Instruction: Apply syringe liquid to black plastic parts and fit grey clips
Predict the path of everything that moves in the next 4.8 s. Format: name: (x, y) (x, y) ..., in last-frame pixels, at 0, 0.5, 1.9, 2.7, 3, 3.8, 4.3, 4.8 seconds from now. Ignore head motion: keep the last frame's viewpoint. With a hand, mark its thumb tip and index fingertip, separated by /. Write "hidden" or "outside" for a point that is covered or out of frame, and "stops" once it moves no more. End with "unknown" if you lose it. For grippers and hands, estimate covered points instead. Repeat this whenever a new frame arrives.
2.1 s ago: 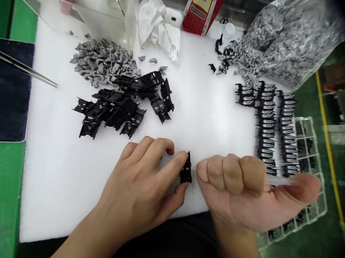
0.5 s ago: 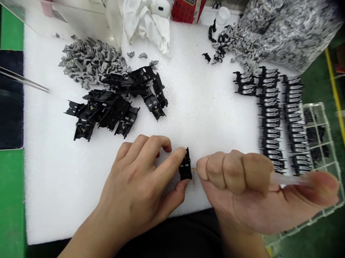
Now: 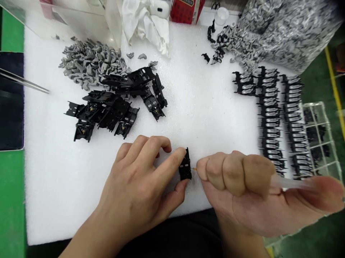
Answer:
clear syringe with needle: (274, 181) (264, 189) hidden (263, 174) (264, 175) (265, 176) (267, 178) (268, 179)

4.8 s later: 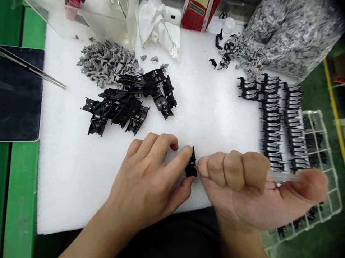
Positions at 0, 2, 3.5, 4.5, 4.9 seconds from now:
clear syringe with needle: (270, 176) hidden (222, 71) stops
black plastic part: (191, 163) (191, 165) (182, 167) (187, 166) (187, 166)
small grey clip: hidden hidden (192, 134) (189, 166) (190, 166)
left hand: (188, 174)/(188, 152) (188, 176)/(189, 152) (182, 182)/(183, 162) (182, 176)/(188, 155) (183, 176)/(188, 155)

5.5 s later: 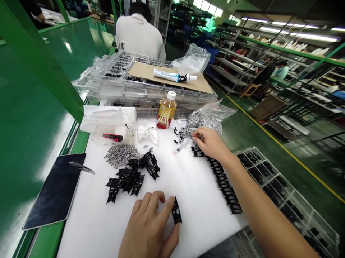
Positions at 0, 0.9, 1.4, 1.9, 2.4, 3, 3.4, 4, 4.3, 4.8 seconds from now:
small grey clip: hidden (195, 132) (186, 204) (181, 217) (175, 214) (176, 209) (176, 207) (176, 207) (176, 207) (176, 204)
left hand: (172, 222)/(176, 202) (170, 224)/(175, 203) (175, 224)/(177, 204) (175, 224)/(177, 205) (175, 225)/(176, 204) (164, 221)/(177, 199) (169, 220)/(177, 214) (170, 221)/(177, 212) (171, 222)/(177, 212) (167, 214)/(175, 206)
right hand: (190, 138)/(193, 136) (194, 137)/(193, 135) (191, 203)/(187, 204) (189, 215)/(183, 217) (184, 217)/(174, 217) (189, 210)/(179, 194) (190, 213)/(177, 206) (189, 211)/(178, 206) (189, 212)/(178, 207) (188, 210)/(180, 201)

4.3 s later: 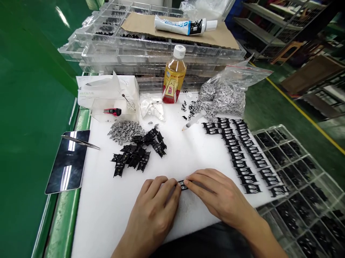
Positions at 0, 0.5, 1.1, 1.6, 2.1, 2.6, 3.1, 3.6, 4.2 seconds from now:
black plastic part: (183, 185) (183, 182) (182, 182) (183, 183) (185, 188) (186, 184) (198, 167) (212, 138) (213, 141)
small grey clip: (184, 187) (183, 184) (183, 185) (184, 186) (185, 190) (186, 185) (198, 168) hidden hidden
small grey clip: (182, 183) (182, 180) (182, 181) (183, 181) (184, 188) (185, 183) (197, 165) hidden hidden
left hand: (176, 197)/(183, 188) (172, 189)/(180, 182) (172, 194)/(182, 189) (176, 196)/(184, 189) (173, 195)/(185, 191) (173, 192)/(185, 187) (177, 195)/(184, 184) (174, 195)/(184, 189) (158, 178)/(158, 172)
right hand: (195, 188)/(184, 183) (195, 186)/(187, 178) (197, 186)/(186, 183) (194, 190)/(186, 187) (198, 190)/(190, 186) (197, 186)/(188, 182) (211, 167)/(206, 166) (220, 139)/(217, 138) (207, 135)/(208, 120)

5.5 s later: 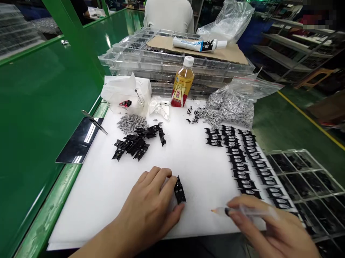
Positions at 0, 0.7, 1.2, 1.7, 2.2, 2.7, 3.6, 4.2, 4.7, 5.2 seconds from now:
clear syringe with needle: (248, 211) (243, 203) (241, 210) (240, 212) (240, 211) (242, 213) (243, 219) (248, 220) (244, 220) (242, 220)
black plastic part: (180, 191) (187, 206) stops
left hand: (180, 206)/(180, 186) (189, 218)/(188, 198) (190, 215)/(189, 196) (189, 215)/(189, 195) (190, 217)/(189, 196) stops
right hand: (245, 214)/(244, 209) (275, 193)/(241, 217) (257, 191)/(237, 222) (255, 193)/(238, 223) (258, 199)/(240, 225) (257, 202)/(241, 227) (263, 206)/(242, 230) (271, 214)/(246, 233) (266, 216)/(241, 235) (262, 214)/(241, 236)

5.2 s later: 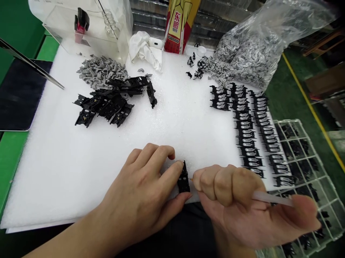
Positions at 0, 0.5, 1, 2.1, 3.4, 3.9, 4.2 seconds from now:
clear syringe with needle: (257, 195) (248, 182) (244, 184) (248, 188) (250, 197) stops
right hand: (314, 196)/(250, 211) (290, 165)/(245, 198) (281, 165)/(240, 198) (304, 177)/(241, 200) (309, 199)/(245, 211) (301, 199)/(246, 211) (299, 192)/(242, 208)

